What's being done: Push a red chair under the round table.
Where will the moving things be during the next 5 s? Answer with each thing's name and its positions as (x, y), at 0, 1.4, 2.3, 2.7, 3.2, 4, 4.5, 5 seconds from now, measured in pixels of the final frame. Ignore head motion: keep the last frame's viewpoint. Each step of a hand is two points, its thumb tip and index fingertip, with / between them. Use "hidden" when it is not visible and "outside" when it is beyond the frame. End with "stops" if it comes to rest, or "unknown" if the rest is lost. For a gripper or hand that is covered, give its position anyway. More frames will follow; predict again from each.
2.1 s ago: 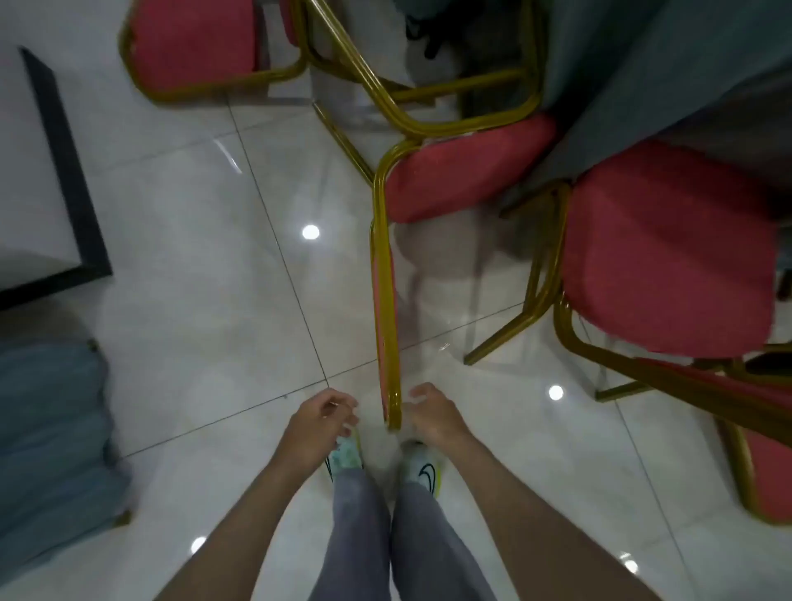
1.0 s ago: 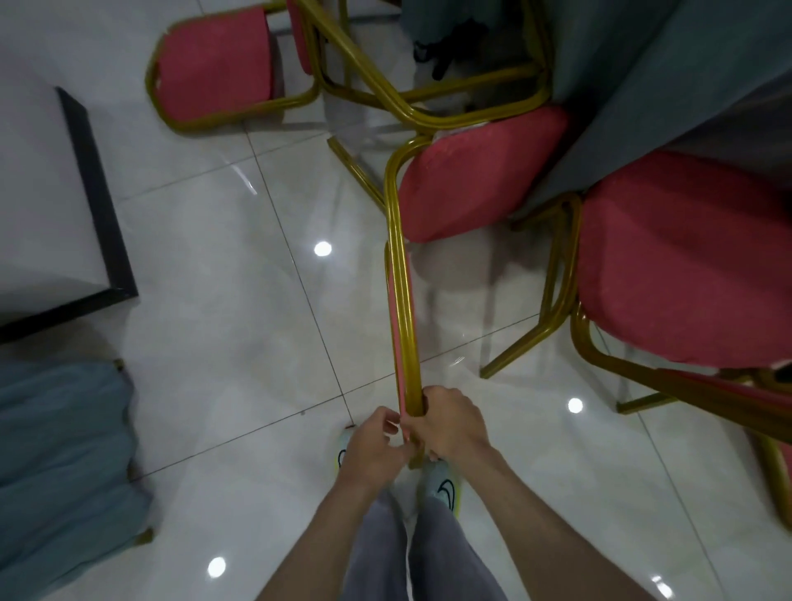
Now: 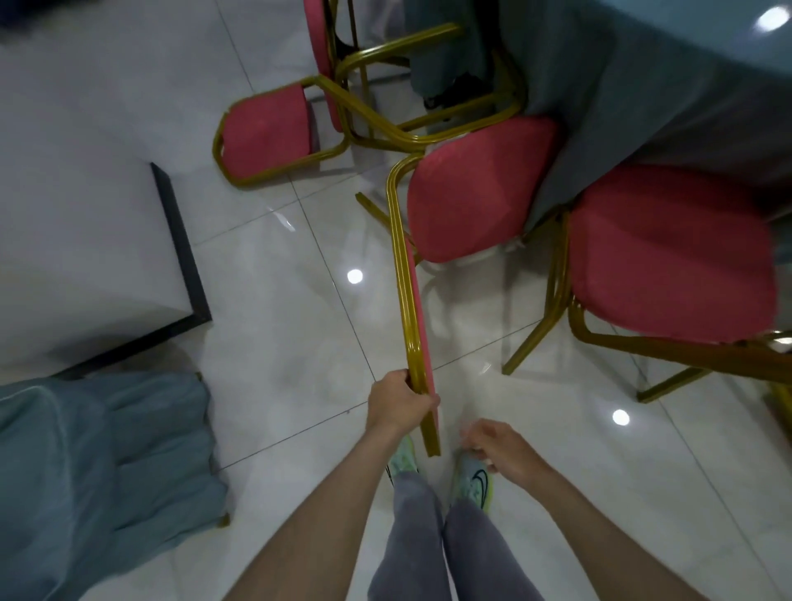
red chair with gold frame: (452, 223) (441, 146) (385, 24) outside outside outside outside outside
left hand: (440, 395)/(428, 387) (359, 111)/(327, 66) outside outside outside outside outside outside
right hand: (462, 433)/(459, 441) (354, 220)/(398, 278) (246, 88)/(298, 90) (242, 105)/outside (254, 50)/outside (302, 25)/outside (352, 55)/(366, 21) (373, 44)/(376, 3)

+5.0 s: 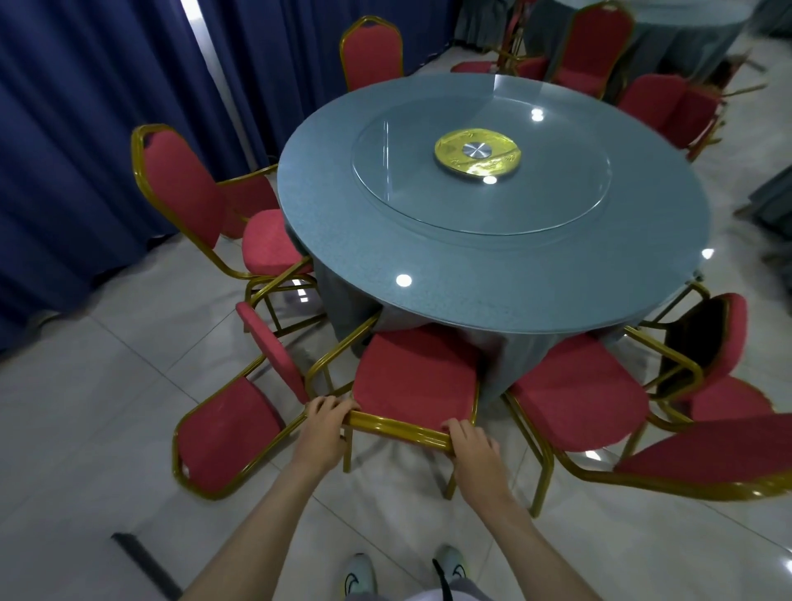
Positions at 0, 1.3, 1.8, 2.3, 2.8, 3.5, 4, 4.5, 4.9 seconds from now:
red chair with gold frame: (412, 390) (399, 422) (406, 446) (408, 441) (407, 457) (414, 509) (414, 496) (413, 462) (412, 438)
left hand: (335, 436)/(359, 413) (334, 470)/(368, 467) (324, 529)/(362, 521) (327, 525)/(365, 504) (332, 558)/(361, 531) outside (326, 593)/(366, 567) (345, 532)/(372, 525) (345, 491)/(368, 489)
right hand: (455, 451)/(443, 429) (471, 501)/(442, 478) (478, 539)/(449, 519) (476, 525)/(449, 505) (475, 554)/(444, 530) outside outside/(464, 575) (474, 548)/(465, 534) (477, 521)/(469, 501)

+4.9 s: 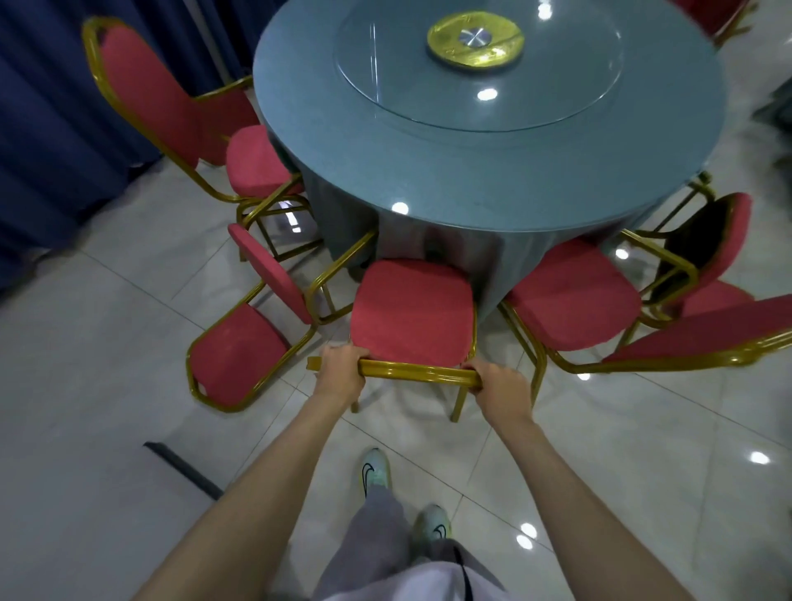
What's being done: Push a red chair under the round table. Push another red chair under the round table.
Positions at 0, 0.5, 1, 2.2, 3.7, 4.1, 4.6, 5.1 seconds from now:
red chair with gold frame: (411, 328) (418, 330) (422, 319) (417, 310) (403, 299) stops
left hand: (349, 370)/(371, 368) (362, 368)/(379, 371) (364, 350)/(388, 348) (340, 356)/(354, 339) (31, 358)/(35, 347) (60, 358)/(66, 349) (155, 389)/(160, 385) (190, 389)/(187, 396)
right hand: (472, 391)/(465, 375) (486, 392)/(463, 377) (492, 373)/(471, 359) (402, 346)/(397, 343) (119, 298)/(108, 304) (141, 312)/(129, 317) (192, 346)/(183, 350) (235, 356)/(233, 359)

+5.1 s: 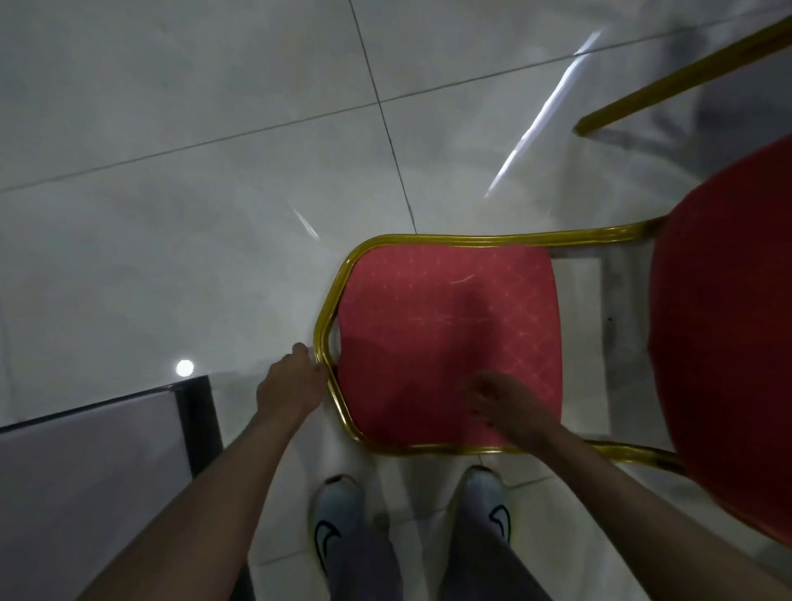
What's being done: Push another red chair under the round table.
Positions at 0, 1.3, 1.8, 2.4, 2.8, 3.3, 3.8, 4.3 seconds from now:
red chair with gold frame: (594, 347) (731, 359) hidden hidden hidden hidden hidden hidden
left hand: (323, 358)/(306, 355) (47, 386)/(12, 408) unknown
right hand: (469, 394)/(459, 391) (638, 448)/(582, 472) unknown

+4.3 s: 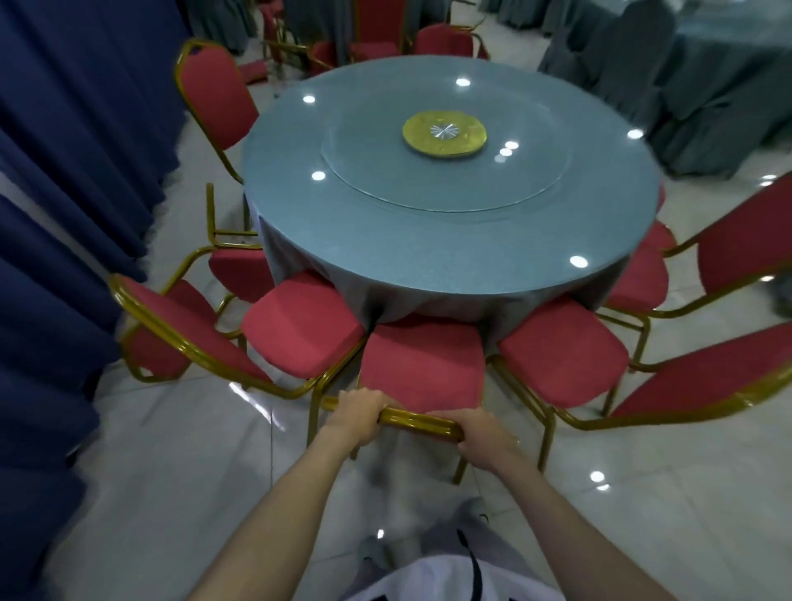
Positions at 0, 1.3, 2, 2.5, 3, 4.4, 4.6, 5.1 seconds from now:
left hand: (375, 417)/(406, 411) (381, 425)/(414, 429) (500, 440)/(495, 421) (598, 402)/(603, 398) (646, 341)/(655, 341) (774, 367)/(781, 363) (765, 366)/(772, 362) (767, 364)/(769, 362)
right hand: (462, 439)/(425, 414) (501, 443)/(469, 419) (543, 439)/(531, 426) (668, 401)/(657, 398) (697, 341)/(688, 337) outside (788, 323)/outside (789, 319)/outside

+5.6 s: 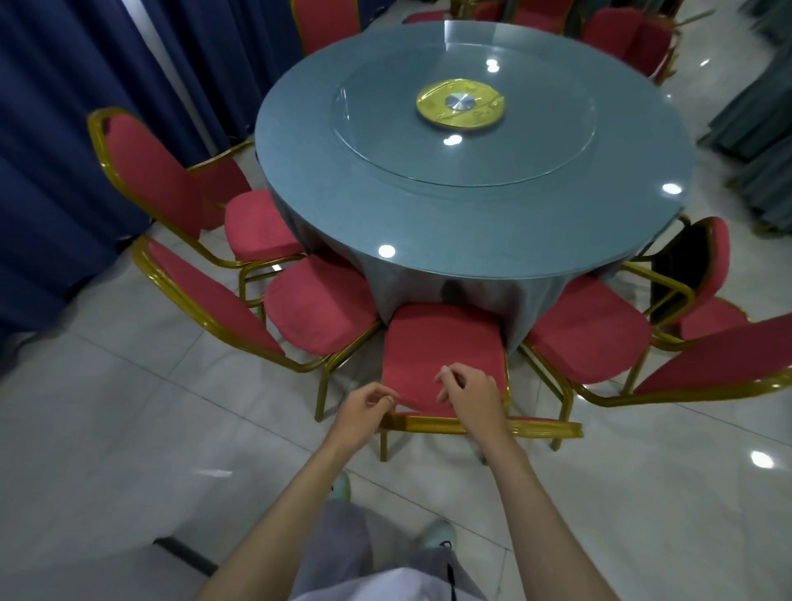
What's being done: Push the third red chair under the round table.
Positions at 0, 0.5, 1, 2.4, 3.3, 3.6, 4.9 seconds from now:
left hand: (390, 398)/(398, 400) (212, 330)/(223, 327) (44, 308)/(54, 302) outside (76, 78)/(81, 77) (110, 77)/(113, 77) (87, 111)/(111, 102)
right hand: (444, 368)/(436, 385) (293, 329)/(283, 344) (132, 263)/(122, 278) (67, 119)/(60, 128) (120, 82)/(112, 80) (147, 85)/(139, 81) (77, 150)/(100, 142)

